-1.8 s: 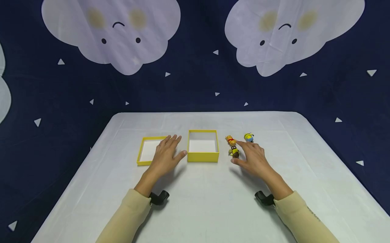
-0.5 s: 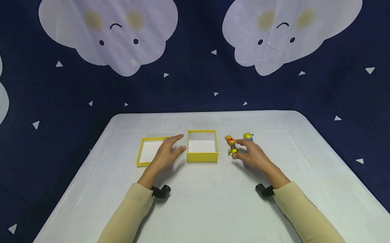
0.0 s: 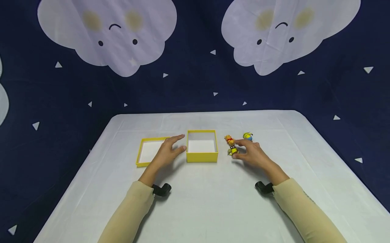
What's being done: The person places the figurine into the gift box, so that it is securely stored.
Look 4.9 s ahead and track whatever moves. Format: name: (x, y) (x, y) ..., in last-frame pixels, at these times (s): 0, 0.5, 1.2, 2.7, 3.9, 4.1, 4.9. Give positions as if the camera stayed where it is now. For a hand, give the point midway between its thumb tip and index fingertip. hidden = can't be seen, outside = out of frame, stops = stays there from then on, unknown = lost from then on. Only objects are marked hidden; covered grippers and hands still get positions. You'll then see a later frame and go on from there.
yellow minion figurine with dark goggles: (233, 151) (233, 151) (233, 151) (230, 148) (215, 141) (212, 141) (201, 141)
right hand: (234, 149) (233, 150) (233, 150) (231, 148) (215, 140) (212, 140) (201, 140)

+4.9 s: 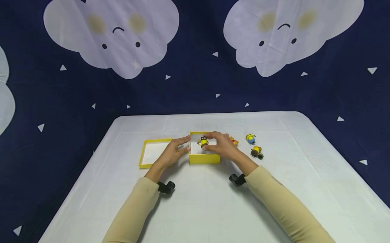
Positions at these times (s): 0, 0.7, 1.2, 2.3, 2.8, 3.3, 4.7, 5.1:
yellow minion figurine with dark goggles: (204, 142) (200, 143) (197, 145) (197, 150) stops
right hand: (204, 141) (199, 142) (196, 144) (196, 151) (197, 152) (197, 152) (199, 144) (206, 141)

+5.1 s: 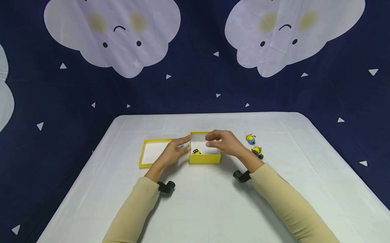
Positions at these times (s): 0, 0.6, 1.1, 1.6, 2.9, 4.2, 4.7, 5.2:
yellow minion figurine in brown outfit: (257, 151) (257, 151) (257, 151) (257, 151) (256, 151) (247, 149) (245, 148) (237, 146)
right hand: (206, 141) (228, 139) (245, 141) (256, 144) (259, 151) (247, 148) (245, 147) (237, 144)

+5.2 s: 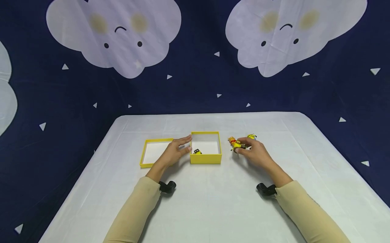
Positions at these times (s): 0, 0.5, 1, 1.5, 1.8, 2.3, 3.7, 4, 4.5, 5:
yellow minion figurine in brown outfit: (238, 146) (230, 143) (221, 142) (216, 143) (215, 145) (213, 146) (212, 150) stops
right hand: (237, 144) (228, 141) (220, 140) (215, 141) (213, 143) (211, 146) (212, 151) stops

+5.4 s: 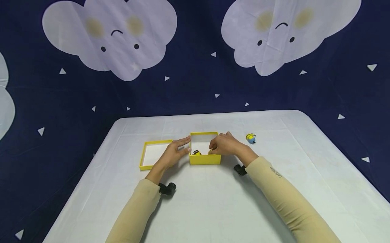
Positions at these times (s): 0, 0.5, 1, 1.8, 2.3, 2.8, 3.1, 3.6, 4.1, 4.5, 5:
right hand: (210, 153) (209, 152) (211, 147) (224, 135) (238, 131) (249, 130) (252, 131) (255, 135) (255, 137) (252, 138) (248, 137)

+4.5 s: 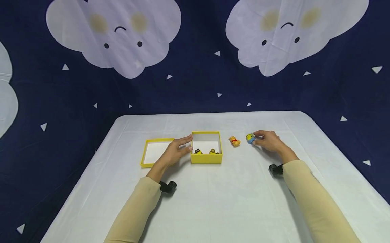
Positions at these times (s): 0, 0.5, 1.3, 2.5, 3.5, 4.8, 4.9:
yellow minion figurine in blue overalls: (251, 138) (249, 138) (247, 137) (230, 133) (211, 135) (199, 139) (198, 140)
right hand: (254, 138) (250, 137) (247, 137) (231, 133) (211, 135) (200, 139) (200, 139)

